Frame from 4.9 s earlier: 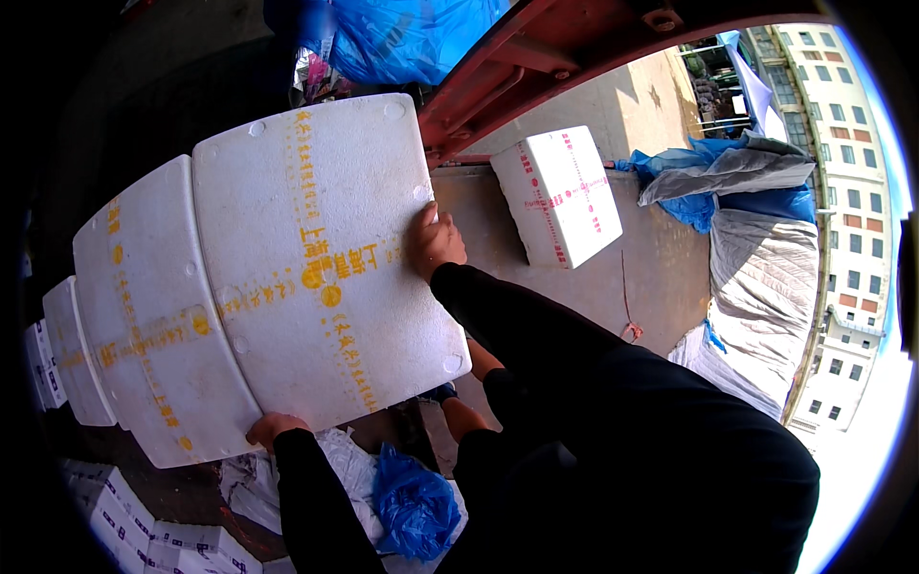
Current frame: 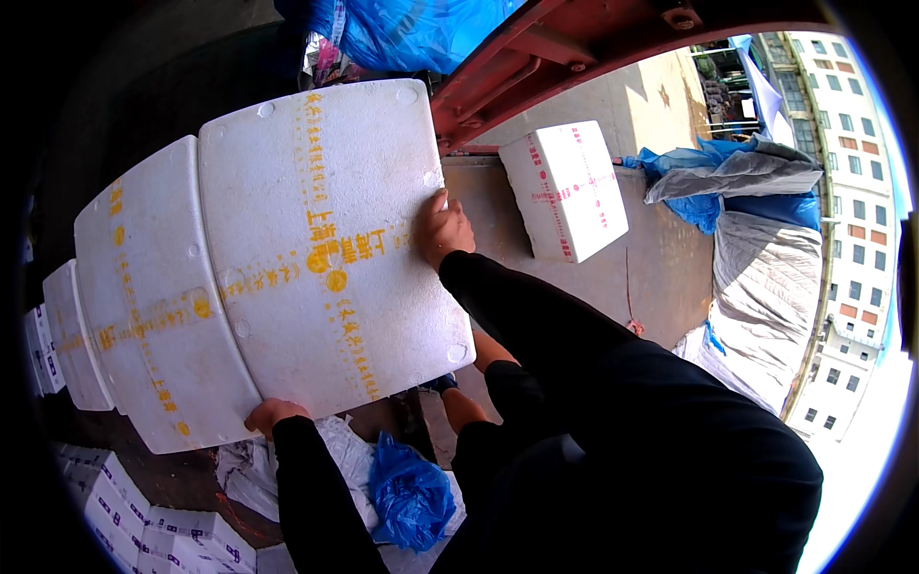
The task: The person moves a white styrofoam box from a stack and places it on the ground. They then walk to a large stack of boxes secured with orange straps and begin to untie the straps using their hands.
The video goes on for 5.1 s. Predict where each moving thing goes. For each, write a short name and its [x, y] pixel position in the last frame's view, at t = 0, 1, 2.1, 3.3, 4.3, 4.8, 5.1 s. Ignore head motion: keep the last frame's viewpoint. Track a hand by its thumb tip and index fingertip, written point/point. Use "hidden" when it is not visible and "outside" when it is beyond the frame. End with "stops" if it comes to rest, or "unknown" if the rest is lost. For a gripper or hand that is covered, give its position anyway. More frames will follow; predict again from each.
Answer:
right hand: [435, 215]/[444, 211] [451, 211]/[457, 209] [450, 209]/[457, 207] [430, 216]/[436, 212] [439, 199]/[448, 199] [449, 192]/[453, 209] [453, 199]/[462, 204]

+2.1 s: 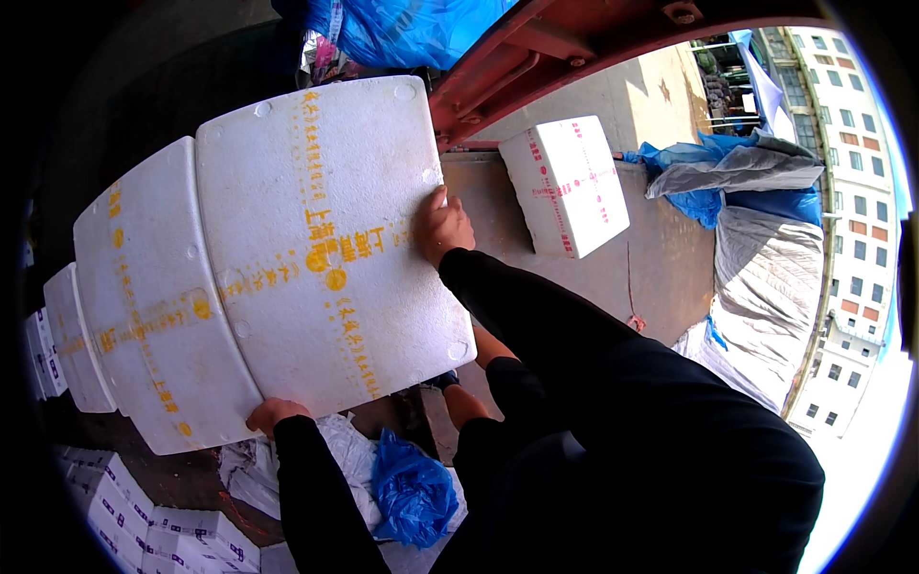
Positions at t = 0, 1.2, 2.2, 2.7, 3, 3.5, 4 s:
left hand: [253, 426]/[276, 416] [254, 421]/[279, 411] [256, 414]/[274, 413] [254, 421]/[277, 410] [258, 421]/[278, 406] [269, 417]/[277, 423] [275, 398]/[293, 400]
right hand: [445, 207]/[452, 205] [425, 214]/[431, 210] [434, 197]/[443, 197] [442, 190]/[448, 207] [448, 197]/[457, 201] [442, 201]/[454, 202] [465, 182]/[476, 175]

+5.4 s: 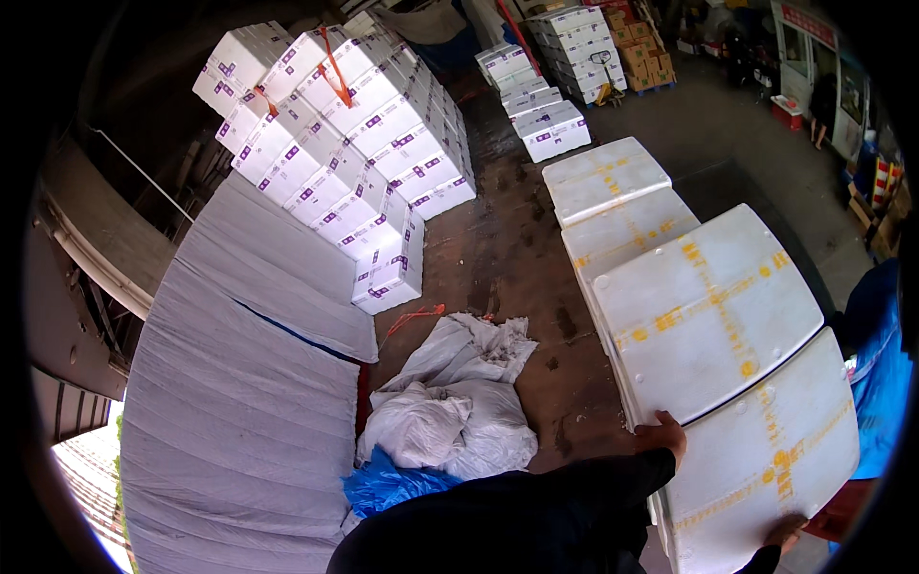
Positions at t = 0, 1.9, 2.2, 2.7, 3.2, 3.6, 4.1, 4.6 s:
left hand: [663, 423]/[645, 433] [467, 364]/[466, 365] [460, 289]/[463, 294] [470, 240]/[474, 244] [445, 244]/[445, 243] [454, 208]/[456, 209] [444, 179]/[444, 180] [448, 161]/[449, 164]
right hand: [801, 522]/[797, 520] [615, 303]/[624, 306] [613, 276]/[619, 282] [576, 242]/[578, 246] [552, 159]/[555, 161] [545, 158]/[547, 161] [532, 147]/[536, 150] [525, 129]/[526, 127]

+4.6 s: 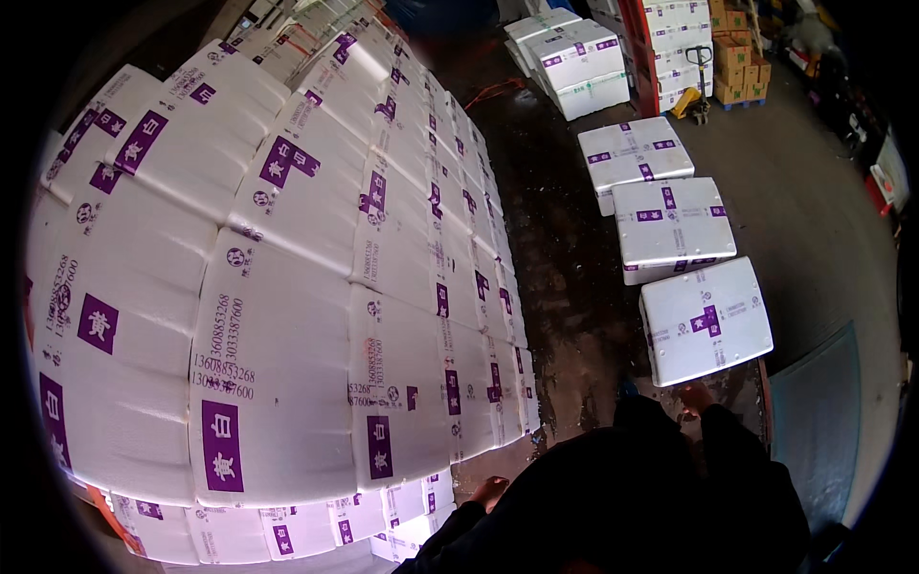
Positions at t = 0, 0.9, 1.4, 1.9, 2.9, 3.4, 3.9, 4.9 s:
left hand: [509, 481]/[509, 476] [499, 270]/[497, 279] [482, 268]/[482, 268] [472, 207]/[474, 201] [457, 120]/[455, 127] [451, 85]/[453, 88] [449, 77]/[452, 78] [425, 68]/[427, 70]
right hand: [682, 404]/[684, 397] [670, 286]/[670, 289] [620, 209]/[620, 214] [581, 137]/[582, 138] [549, 93]/[549, 93] [531, 51]/[531, 53] [526, 50]/[526, 53] [501, 49]/[502, 50]

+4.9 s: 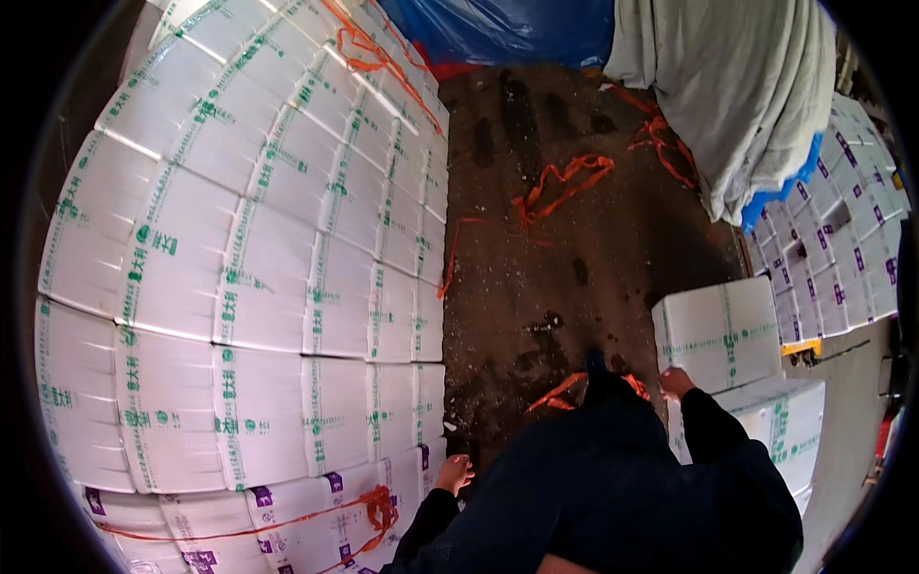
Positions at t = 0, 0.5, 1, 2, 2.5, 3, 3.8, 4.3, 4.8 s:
bunch of orange plastic straps: [376, 57] [376, 57] [376, 57] [376, 57] [376, 57] [376, 57] [360, 62] [376, 41] [371, 37]
left hand: [467, 460]/[471, 459] [474, 362]/[476, 357] [442, 244]/[444, 245] [419, 143]/[421, 145] [348, 41]/[334, 40] [342, 49]/[334, 47] [350, 25]/[341, 31] [398, 3]/[401, 7] [432, 11]/[426, 15]
right hand: [662, 390]/[663, 389] [615, 270]/[619, 275] [643, 305]/[648, 305] [542, 97]/[546, 102] [528, 88]/[531, 92] [385, 7]/[388, 8] outside [328, 15]/[326, 13] outside/[339, 4]

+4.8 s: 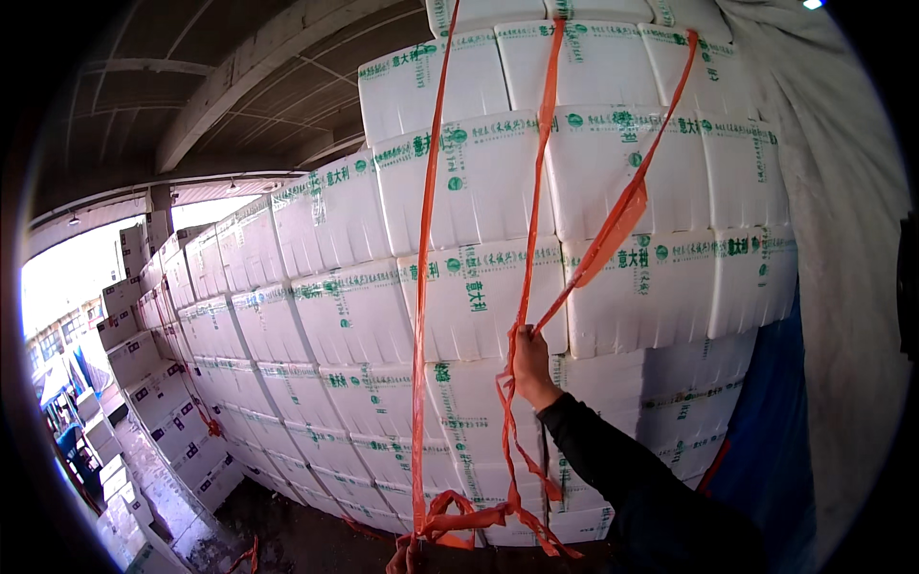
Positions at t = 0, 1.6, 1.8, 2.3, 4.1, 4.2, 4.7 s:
bunch of orange plastic straps: [505, 430] [587, 510] [562, 521] [594, 506] [530, 554] [526, 560] [531, 548]
left hand: [418, 550]/[424, 539] outside outside outside [261, 252]/[191, 144] [196, 312]/[132, 266] [330, 449]/[342, 459]
right hand: [530, 324]/[519, 333] [655, 339]/[661, 361] [668, 340]/[677, 359] [664, 345]/[667, 366] [665, 333]/[666, 343] [667, 334]/[658, 338] [668, 330]/[650, 320]

